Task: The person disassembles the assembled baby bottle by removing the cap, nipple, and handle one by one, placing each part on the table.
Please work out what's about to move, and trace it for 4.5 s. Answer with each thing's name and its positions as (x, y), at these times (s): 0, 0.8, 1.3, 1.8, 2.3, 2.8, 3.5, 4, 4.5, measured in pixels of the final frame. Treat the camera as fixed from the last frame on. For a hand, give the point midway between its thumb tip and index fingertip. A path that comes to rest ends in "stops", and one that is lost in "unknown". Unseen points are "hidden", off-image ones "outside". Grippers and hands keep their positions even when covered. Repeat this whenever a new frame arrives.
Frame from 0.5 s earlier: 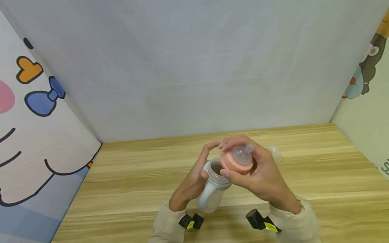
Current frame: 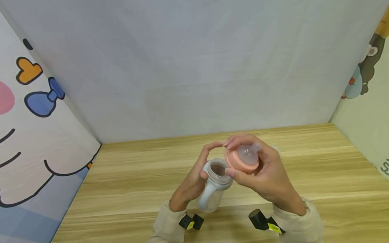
pink nipple collar with straw: (244, 157) (256, 154) (271, 151) (288, 148) (297, 149) (296, 149) (282, 149) (260, 143) (255, 139)
right hand: (224, 158) (235, 154) (247, 151) (262, 145) (270, 145) (269, 147) (259, 147) (241, 141) (239, 135)

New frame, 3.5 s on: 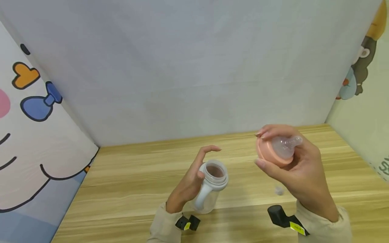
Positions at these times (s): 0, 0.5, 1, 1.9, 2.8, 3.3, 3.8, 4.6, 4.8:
pink nipple collar with straw: (277, 149) (256, 144) (250, 140) (242, 141) (238, 143) (236, 144) (238, 145) (242, 147) (243, 150)
right hand: (254, 147) (237, 142) (236, 136) (229, 138) (225, 141) (225, 141) (226, 142) (231, 146) (232, 147)

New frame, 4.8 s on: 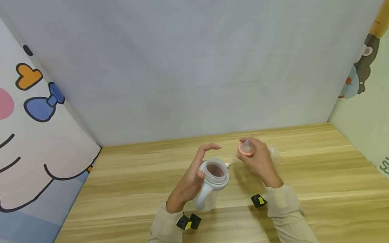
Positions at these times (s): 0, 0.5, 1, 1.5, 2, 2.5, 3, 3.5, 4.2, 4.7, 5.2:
pink nipple collar with straw: (246, 149) (245, 153) (245, 155) (245, 158) (249, 161) (255, 162) stops
left hand: (208, 156) (207, 156) (207, 155) (207, 155) (208, 155) (208, 155) (208, 155) (205, 150) (204, 149) (206, 150) (207, 152)
right hand: (234, 146) (234, 150) (235, 154) (235, 156) (235, 155) (232, 149) (229, 143) (226, 142) (215, 159) (209, 169) (206, 174)

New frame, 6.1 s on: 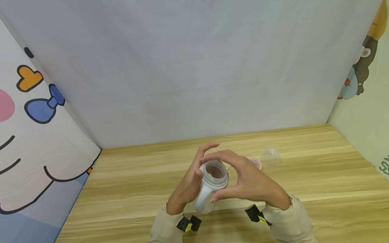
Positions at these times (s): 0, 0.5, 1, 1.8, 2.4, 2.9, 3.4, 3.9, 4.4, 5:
clear baby bottle body: (210, 190) (209, 191) (209, 191) (209, 190) (206, 186) (204, 185) (202, 184) stops
pale blue bottle handle ring: (211, 185) (211, 184) (211, 183) (214, 180) (218, 175) (220, 174) (224, 172) (226, 171) (227, 169) (225, 168)
left hand: (207, 154) (206, 154) (207, 154) (207, 153) (203, 150) (202, 149) (197, 148) stops
right hand: (203, 177) (202, 175) (204, 173) (207, 171) (211, 167) (214, 166) (217, 164) stops

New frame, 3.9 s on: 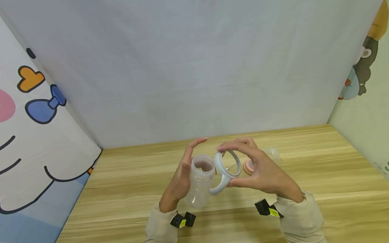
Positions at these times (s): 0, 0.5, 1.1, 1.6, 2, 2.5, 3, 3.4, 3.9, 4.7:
right hand: (219, 164) (218, 162) (217, 162) (216, 165) (217, 165) (218, 163) (221, 162) (226, 161) stops

